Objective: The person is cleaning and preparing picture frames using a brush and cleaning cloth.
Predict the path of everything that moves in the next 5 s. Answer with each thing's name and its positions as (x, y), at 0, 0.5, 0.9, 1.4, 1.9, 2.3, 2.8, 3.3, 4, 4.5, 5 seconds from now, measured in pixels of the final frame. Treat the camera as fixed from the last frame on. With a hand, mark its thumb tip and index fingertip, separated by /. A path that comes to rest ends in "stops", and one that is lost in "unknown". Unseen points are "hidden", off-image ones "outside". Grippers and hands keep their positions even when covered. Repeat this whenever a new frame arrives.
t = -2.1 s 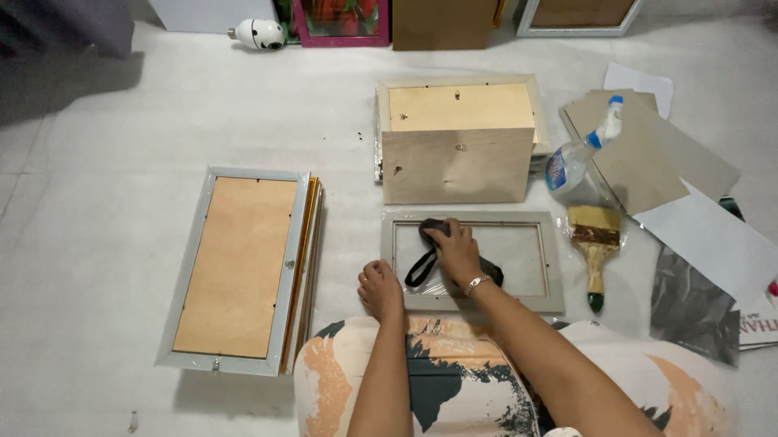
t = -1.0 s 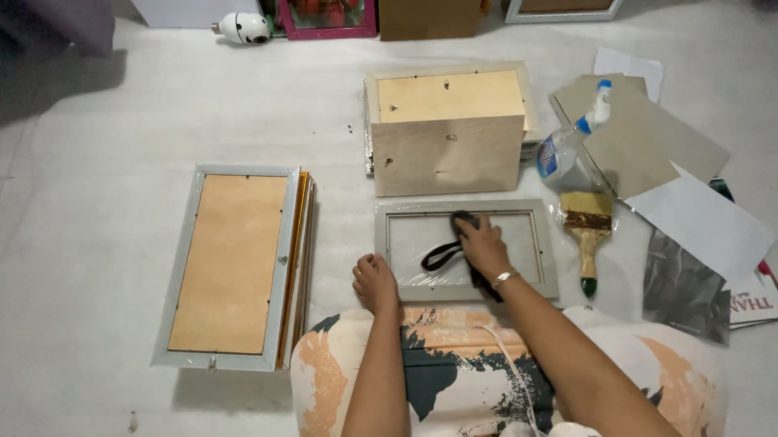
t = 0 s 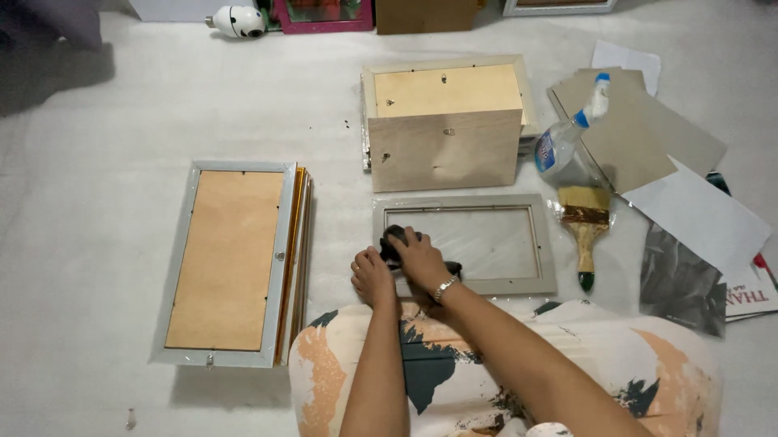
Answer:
black cleaning cloth with strap: (401, 249) (510, 253) (431, 261) (528, 264) (429, 264) (488, 264) (513, 264) (431, 260) (528, 262) (503, 262) (479, 231)
right hand: (406, 254)/(390, 236) (516, 248)/(508, 235) (428, 255)/(413, 247) (535, 256)/(509, 256) (414, 259)/(397, 254) (483, 255)/(465, 261) (480, 265)/(476, 270) (404, 277)/(394, 274) (518, 248)/(502, 240) (500, 258)/(488, 246) (472, 223)/(469, 209)

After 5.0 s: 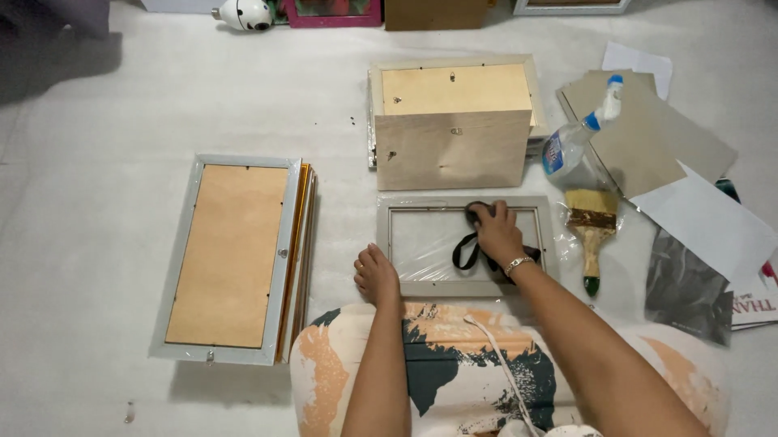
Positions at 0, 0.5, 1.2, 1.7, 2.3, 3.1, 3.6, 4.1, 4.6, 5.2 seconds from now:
black cleaning cloth with strap: (484, 233) (448, 240) (417, 254) (419, 269) (417, 227) (438, 280) (414, 251) (423, 241) (441, 259) (459, 232)
left hand: (370, 245)/(374, 253) (370, 244)/(374, 253) (370, 243)/(374, 251) (369, 245)/(373, 252) (369, 242)/(375, 250) (458, 270)/(429, 250) (419, 243)/(421, 227) (436, 236)/(444, 226) (448, 278)/(461, 262) (472, 249)/(484, 233)
right hand: (477, 225)/(474, 210) (443, 238)/(432, 228) (415, 253)/(403, 245) (418, 268)/(398, 261) (410, 219)/(396, 208) (498, 292)/(495, 267) (496, 271)/(491, 258) (493, 263)/(489, 256) (495, 256)/(490, 250) (518, 245)/(540, 233)

